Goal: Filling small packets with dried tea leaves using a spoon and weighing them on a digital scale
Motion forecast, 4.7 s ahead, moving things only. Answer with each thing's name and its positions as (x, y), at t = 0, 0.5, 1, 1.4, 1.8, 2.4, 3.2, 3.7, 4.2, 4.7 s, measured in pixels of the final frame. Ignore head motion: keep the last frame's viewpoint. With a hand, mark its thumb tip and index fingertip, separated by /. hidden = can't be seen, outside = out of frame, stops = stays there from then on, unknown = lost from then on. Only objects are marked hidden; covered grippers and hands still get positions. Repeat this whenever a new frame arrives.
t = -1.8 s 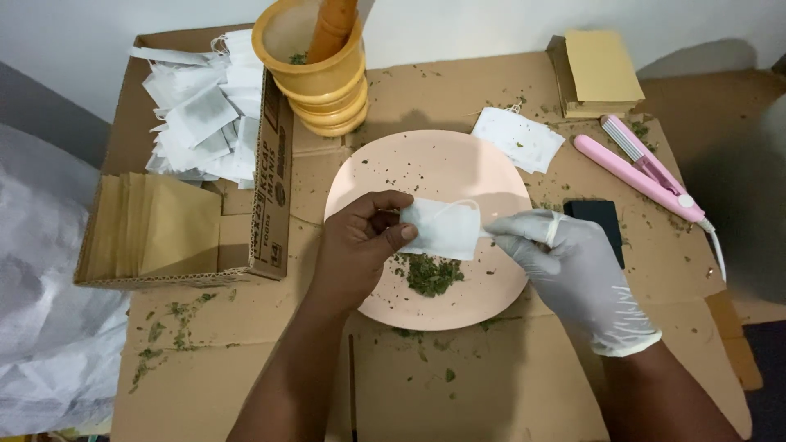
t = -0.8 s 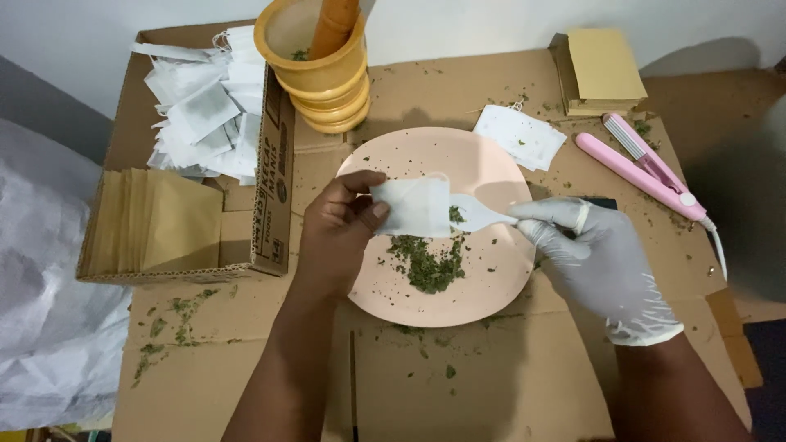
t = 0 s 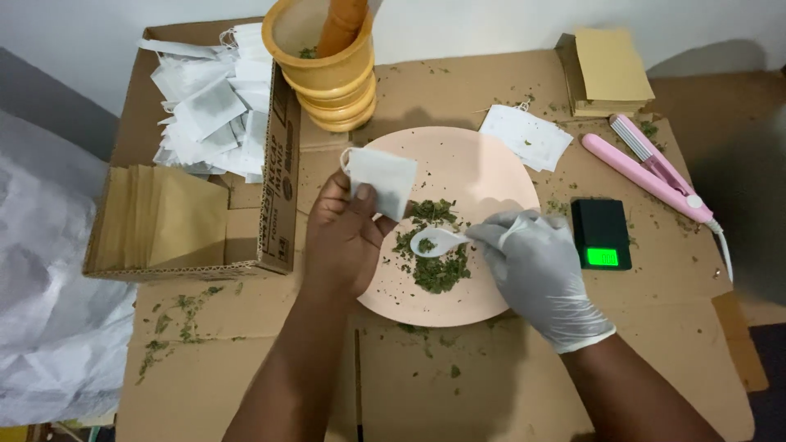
white paper tea bag: (382, 183) (433, 202) (459, 228) (455, 236) (456, 238) (456, 224) (619, 200) (615, 211) (604, 213) (605, 213)
left hand: (363, 186)/(365, 172) (413, 203)/(413, 209) (451, 236)/(445, 215) (430, 224)/(441, 213) (440, 222)/(436, 215) (447, 235)/(432, 203) (425, 221)/(421, 191) (428, 223)/(425, 196) stops
right hand: (485, 247)/(472, 234) (475, 236)/(477, 199) (479, 225)/(479, 208) (481, 228)/(478, 216) (479, 231)/(475, 219) (477, 233)/(474, 215) (646, 209)/(643, 203) (638, 220)/(629, 213) (635, 228)/(633, 211) (656, 210)/(641, 208)

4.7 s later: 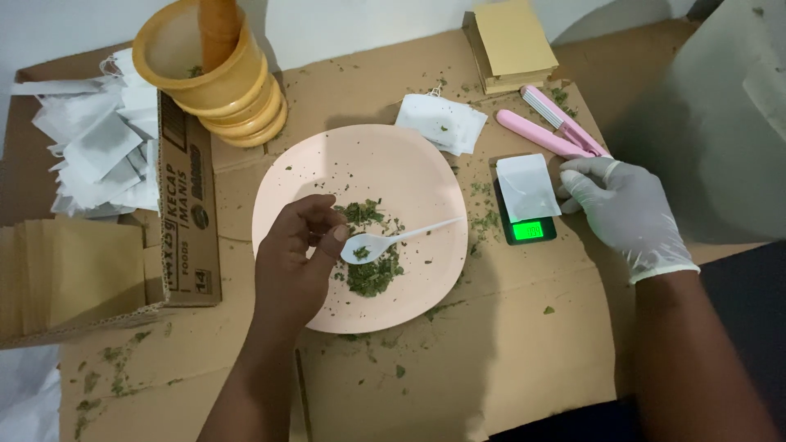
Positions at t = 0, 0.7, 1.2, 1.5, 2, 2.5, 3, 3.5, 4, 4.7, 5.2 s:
white paper tea bag: (527, 187) (527, 187) (527, 187) (527, 187) (527, 187) (527, 187) (527, 187) (528, 189) (503, 184) (358, 229) (293, 208)
left hand: (340, 230)/(334, 204) (342, 230)/(334, 204) (342, 231)/(336, 204) (344, 231)/(337, 205) (345, 232)/(340, 206) (347, 232)/(340, 206) (347, 232)/(340, 206) (348, 232)/(342, 206) (358, 236)/(354, 210) (355, 237)/(342, 200) (289, 206)/(284, 194)
right hand: (571, 176)/(559, 177) (569, 174)/(559, 179) (570, 174)/(558, 180) (568, 175)/(558, 180) (569, 174)/(557, 181) (558, 171)/(549, 154) (546, 164)/(542, 144) (554, 162)/(547, 135) (538, 162)/(540, 116) (388, 215)/(391, 172) (413, 246)/(414, 227)

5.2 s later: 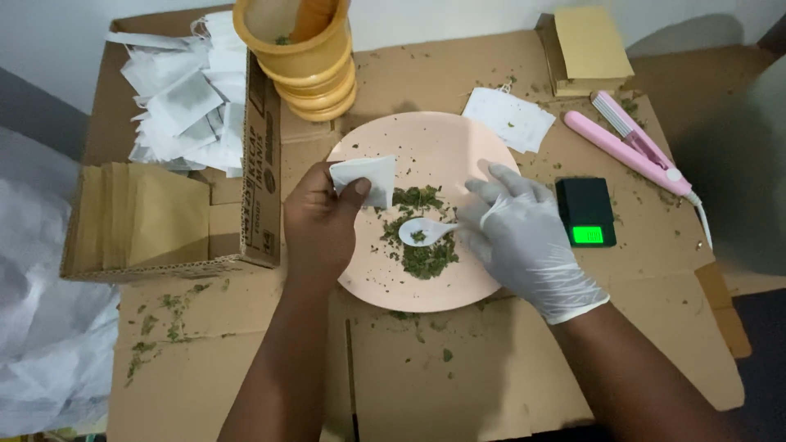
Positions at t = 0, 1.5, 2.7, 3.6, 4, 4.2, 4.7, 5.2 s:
white paper tea bag: (365, 182) (421, 216) (437, 206) (437, 204) (435, 202) (436, 203) (431, 200) (426, 195)
white plastic spoon: (451, 227) (459, 203) (481, 206) (482, 204) (483, 202) (482, 206) (486, 201) (500, 193)
left hand: (365, 179)/(362, 167) (407, 214)/(413, 193) (410, 222)/(408, 193) (408, 220)/(407, 190) (407, 218)/(406, 191) (408, 219)/(406, 192) (404, 216)/(400, 188) (397, 211)/(393, 185)
right hand: (466, 236)/(469, 218) (484, 209)/(481, 198) (492, 211)/(488, 201) (494, 208)/(487, 205) (497, 207)/(489, 207) (492, 211)/(486, 203) (503, 206)/(491, 204) (517, 197)/(506, 190)

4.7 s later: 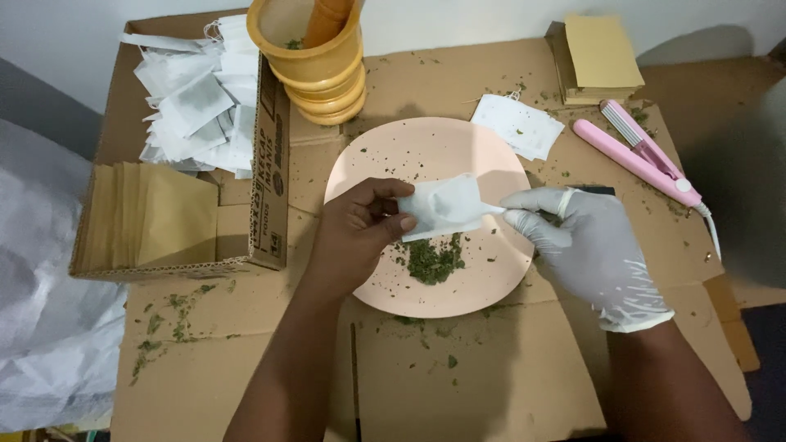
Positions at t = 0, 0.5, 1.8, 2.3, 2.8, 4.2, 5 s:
white paper tea bag: (440, 206) (434, 201) (395, 177) (434, 210) (438, 207) (436, 213) (435, 214)
white plastic spoon: (496, 209) (509, 201) (460, 228) stops
left hand: (413, 222)/(410, 193) (406, 216)/(402, 190) (416, 215)/(403, 172) (446, 227)/(432, 191) (442, 229)/(426, 193) (425, 222)/(417, 215) (406, 218)/(420, 238)
right hand: (513, 214)/(501, 212) (527, 205)/(516, 198) (467, 221)/(469, 188) (471, 220)/(466, 207) (471, 219)/(469, 204) (463, 222)/(464, 207) (454, 227)/(456, 213)

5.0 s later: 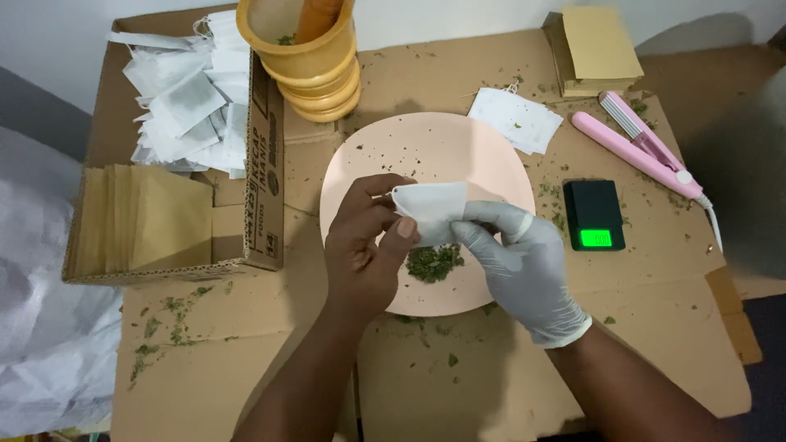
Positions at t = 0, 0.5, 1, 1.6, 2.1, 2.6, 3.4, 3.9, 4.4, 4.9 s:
white paper tea bag: (431, 214) (435, 215) (429, 219) (413, 209) (406, 207) (406, 205) (408, 206) (436, 212) (451, 234) (507, 215)
left hand: (401, 219)/(415, 239) (398, 209)/(377, 173) (421, 223)/(403, 188) (411, 214)/(392, 180) (403, 210)/(385, 179) (406, 212)/(384, 180) (405, 213)/(386, 181) (433, 218)/(414, 183) (448, 239)/(428, 201) (461, 273)/(429, 214)
right hand: (451, 226)/(453, 212) (452, 228)/(453, 213) (448, 226)/(449, 211) (626, 192)/(606, 146) (614, 214)/(584, 183) (610, 206)/(588, 183) (619, 209)/(601, 169) (509, 246)/(513, 199) (490, 253)/(491, 206) (534, 235)/(543, 187)

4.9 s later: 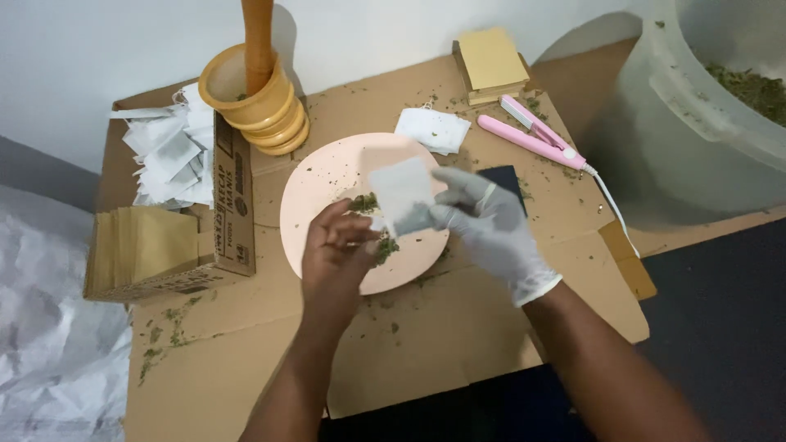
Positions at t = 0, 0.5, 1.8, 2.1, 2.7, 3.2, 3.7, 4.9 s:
white paper tea bag: (404, 196) (518, 140) (500, 175) stops
left hand: (374, 245)/(344, 204) (296, 277)/(275, 259) (295, 281)/(284, 266) (293, 283)/(284, 267) (291, 280)/(282, 270) (290, 281)/(277, 268) stops
right hand: (427, 209)/(431, 172) (540, 160)/(545, 122) (522, 184)/(531, 149) (545, 168)/(534, 147) (540, 171)/(531, 149) (541, 170)/(530, 149) (539, 172)/(530, 149) (529, 174)/(531, 153)

